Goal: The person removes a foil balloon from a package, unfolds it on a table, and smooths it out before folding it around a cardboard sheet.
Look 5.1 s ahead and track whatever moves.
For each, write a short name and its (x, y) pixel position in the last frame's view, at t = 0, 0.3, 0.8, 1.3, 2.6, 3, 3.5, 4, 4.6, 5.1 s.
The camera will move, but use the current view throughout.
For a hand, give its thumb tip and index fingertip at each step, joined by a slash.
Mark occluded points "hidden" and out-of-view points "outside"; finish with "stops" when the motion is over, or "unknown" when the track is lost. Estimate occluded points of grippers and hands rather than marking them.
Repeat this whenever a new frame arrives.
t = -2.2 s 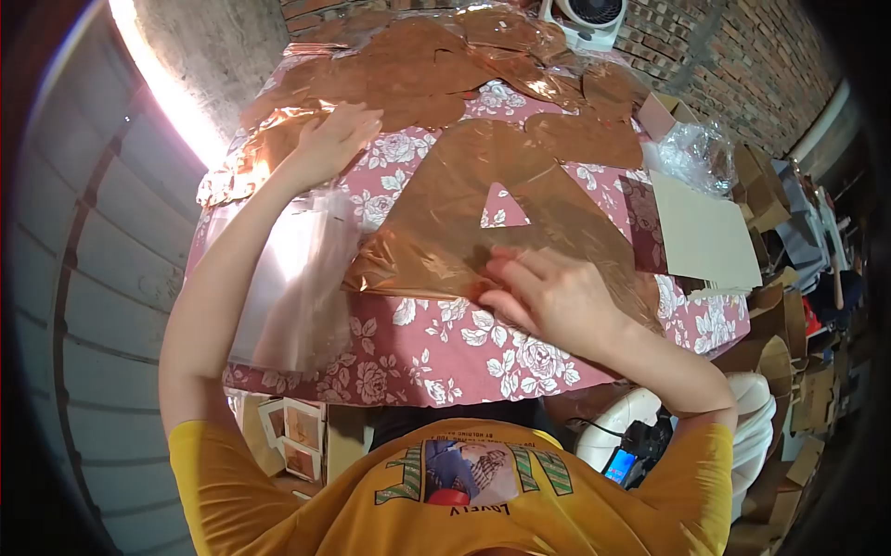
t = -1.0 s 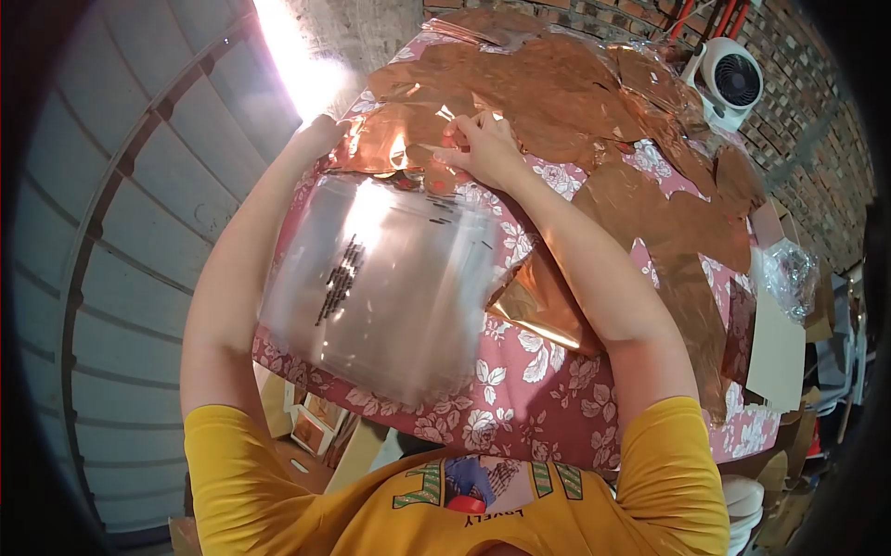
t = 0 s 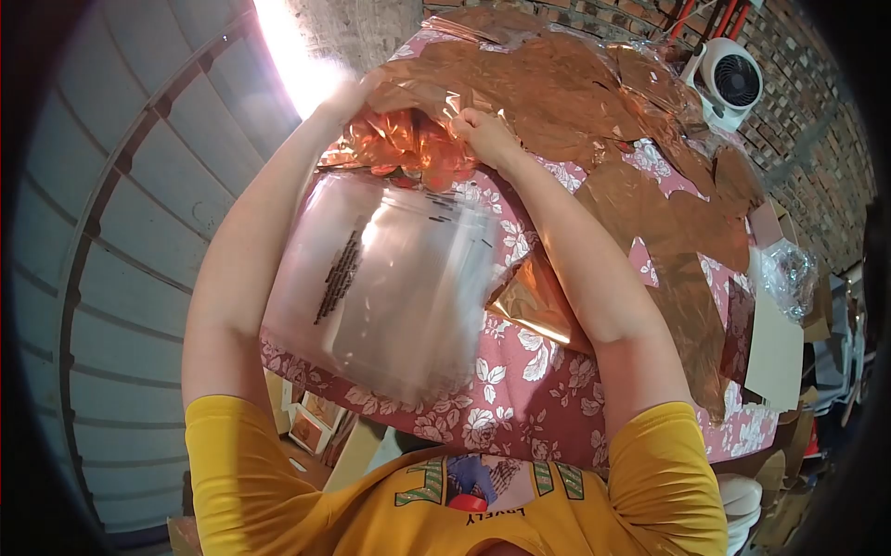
copper foil balloon with red valve: (406, 104) (408, 97) (416, 106) (420, 98) (442, 94) (527, 64) (601, 26) (738, 122) (636, 328) (614, 352)
left hand: (382, 73)/(377, 101) (367, 58)/(363, 86) (391, 120)/(361, 83) (387, 97)/(387, 91) (394, 80)/(398, 65) (460, 115)/(456, 91) (483, 121)/(472, 99) (482, 122)/(468, 105) (566, 393)/(616, 344) (528, 381)/(564, 357)
right hand: (449, 123)/(453, 132) (452, 120)/(456, 130) (451, 122)/(459, 133) (443, 108)/(459, 103) (423, 127)/(445, 96) outside outside (780, 60)/(770, 56) (608, 384)/(618, 341) (605, 430)/(622, 394)

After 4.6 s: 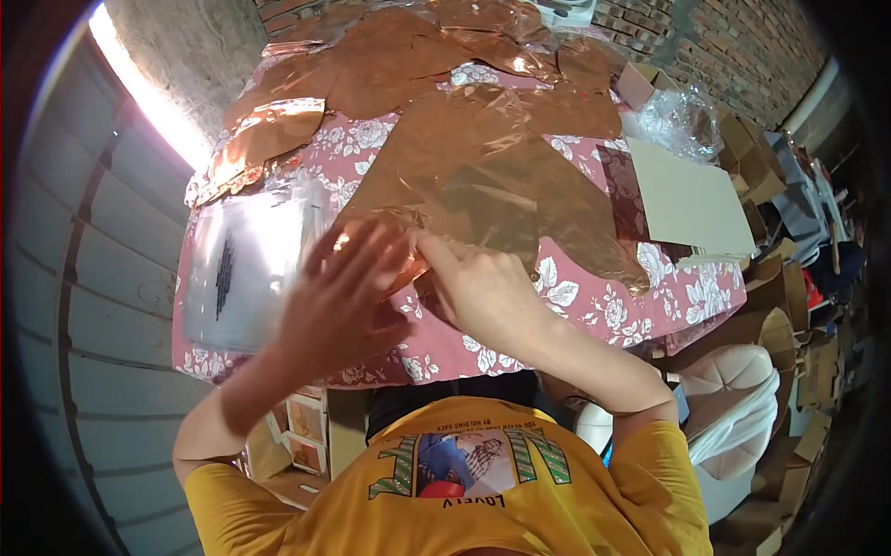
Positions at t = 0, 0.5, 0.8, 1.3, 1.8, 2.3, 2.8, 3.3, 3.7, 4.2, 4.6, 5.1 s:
copper foil balloon with red valve: (439, 215) (426, 246) (431, 238) (435, 250) (440, 254) (442, 258) (446, 258) (451, 257) (451, 262) (473, 262) stops
copper foil letter balloon: (564, 111) (564, 111) (564, 111) (564, 111) (564, 111) (564, 111) (564, 111) (564, 111) (564, 111) (564, 111) (550, 110) (542, 112)
left hand: (391, 299)/(396, 231) (351, 298)/(364, 263) (350, 289)/(358, 261) (362, 304)/(373, 274) (380, 320)/(396, 288) (390, 332)/(405, 298) (391, 326)/(414, 297) (422, 357)/(417, 303) (424, 371)/(414, 302) (432, 256)/(433, 210) (523, 119)/(515, 110) (505, 92)/(499, 85)
right hand: (439, 279)/(423, 233) (472, 329)/(458, 283) (470, 308)/(459, 280) (478, 310)/(468, 280) (499, 308)/(489, 279) (505, 307)/(493, 282) (511, 307)/(499, 279) (514, 309)/(504, 281) (512, 313)/(501, 283) (613, 169)/(594, 145) (567, 126)/(580, 103) (563, 107)/(568, 98)

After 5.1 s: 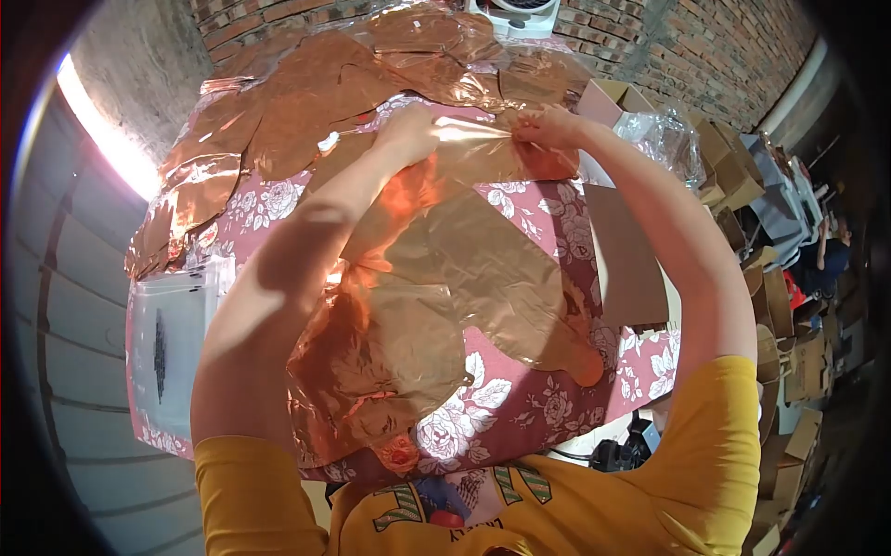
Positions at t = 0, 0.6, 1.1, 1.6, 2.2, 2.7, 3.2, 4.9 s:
copper foil letter balloon: (487, 146) (497, 147) (499, 142) (496, 132) (499, 127) (579, 41) (575, 70) (483, 150)
left hand: (438, 130)/(434, 119) (456, 122)/(453, 115) (475, 96)/(475, 106) (489, 90)/(498, 99) (475, 83)/(500, 102) (510, 103)/(507, 123) (488, 78)/(502, 90) (308, 58)/(314, 45)
right hand: (510, 140)/(518, 127) (514, 134)/(517, 122) (507, 146)/(523, 127) (513, 187)/(522, 131) (504, 149)/(506, 145) (625, 26)/(613, 28) outside (742, 95)/(742, 22)

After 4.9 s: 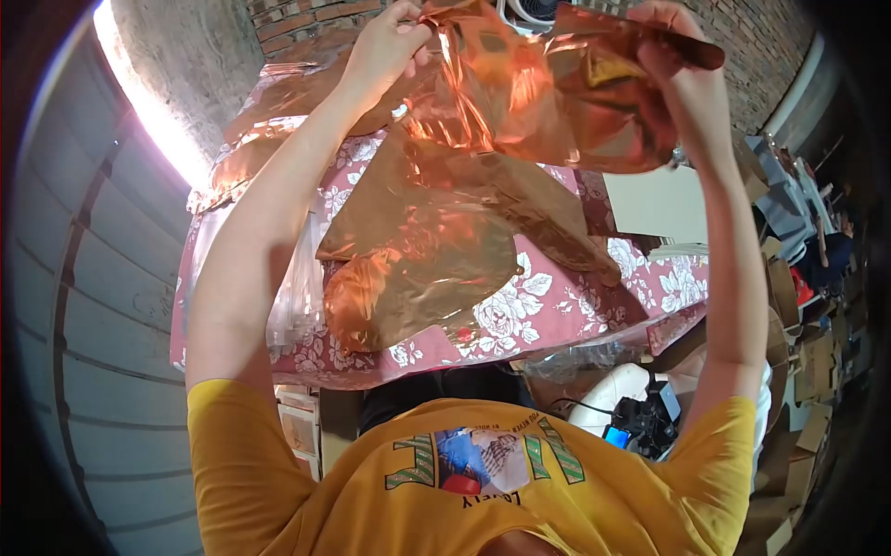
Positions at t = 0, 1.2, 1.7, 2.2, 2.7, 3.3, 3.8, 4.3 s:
copper foil letter balloon: (536, 90) (456, 211) (451, 218) (451, 210) (452, 209) (451, 211) (450, 210) (438, 227)
left hand: (423, 37)/(426, 30) (376, 139)/(386, 148) (375, 154)/(378, 140) (368, 157)/(371, 145) (371, 158)/(374, 145) (370, 158)/(372, 146) (367, 159)/(367, 147) (398, 194)/(401, 181)
right hand: (646, 48)/(640, 19) (442, 331)/(443, 314) (411, 327)/(407, 305) (427, 322)/(422, 296) (427, 321)/(422, 300) (424, 325)/(419, 305) (418, 331)/(417, 310) (488, 270)/(492, 257)

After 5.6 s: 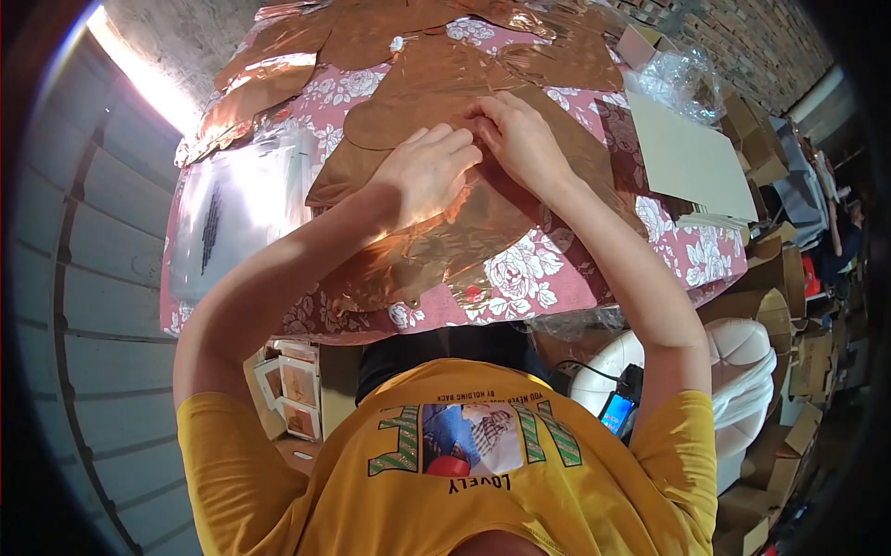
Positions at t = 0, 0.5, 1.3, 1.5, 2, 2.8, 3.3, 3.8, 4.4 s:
copper foil balloon with red valve: (425, 257) (416, 235) (435, 230) (488, 227) (512, 223) (508, 223) (507, 221) (499, 218) (496, 218)
copper foil letter balloon: (459, 160) (441, 166) (456, 158) (483, 167) (476, 146) (463, 135) stops
left hand: (455, 178)/(474, 160) (387, 143)/(399, 149) (427, 157)/(411, 177) (495, 173)/(472, 188) (464, 170)/(460, 171) (478, 250)/(497, 190) (476, 243)/(497, 184) (467, 236)/(491, 172) (453, 214)/(457, 188)
right hand: (480, 123)/(474, 115) (491, 137)/(479, 117) (491, 133)/(482, 115) (491, 132)/(482, 114) (490, 135)/(480, 116) (485, 130)/(477, 112) (487, 125)/(479, 109) (485, 118)/(477, 109) (488, 117)/(479, 108)

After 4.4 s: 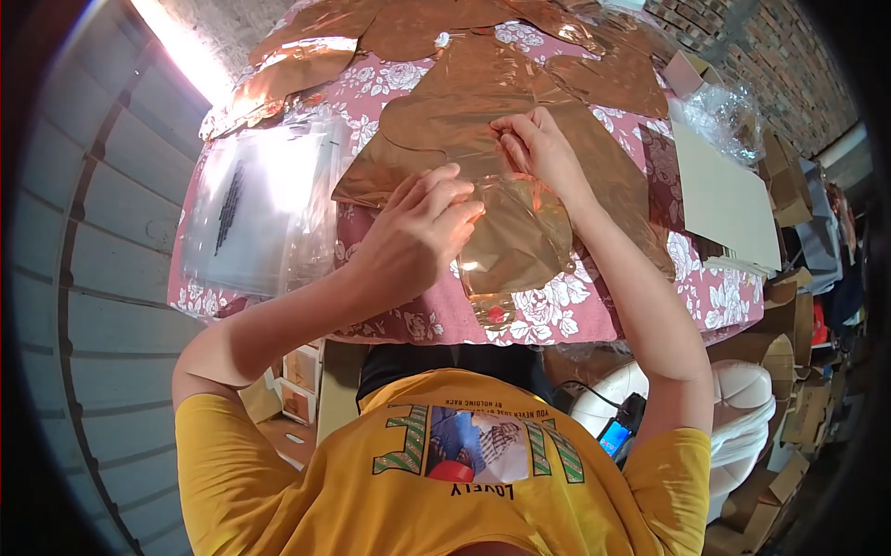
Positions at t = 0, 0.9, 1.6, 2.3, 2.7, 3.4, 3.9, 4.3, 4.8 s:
copper foil balloon with red valve: (515, 247) (525, 250) (527, 246) (505, 251) (508, 246) (505, 245) (510, 250) (514, 265) (514, 267)
copper foil letter balloon: (480, 153) (475, 152) (486, 147) (472, 162) (468, 147) (464, 140) (485, 159) (501, 164) (507, 169)
left hand: (466, 233)/(473, 208) (499, 263)/(515, 220) (495, 262)/(517, 221) (447, 211)/(441, 178) (373, 178)/(350, 182) (377, 141)/(361, 164) (467, 124)/(457, 135) (467, 112)/(450, 110) (481, 161)/(468, 116)
right hand: (506, 135)/(498, 125) (510, 131)/(501, 122) (524, 107)/(509, 110) (489, 150)/(491, 141) (495, 158)/(492, 136) (491, 151)/(494, 139) (495, 155)/(497, 137) (507, 140)/(491, 134) (498, 163)/(499, 137)

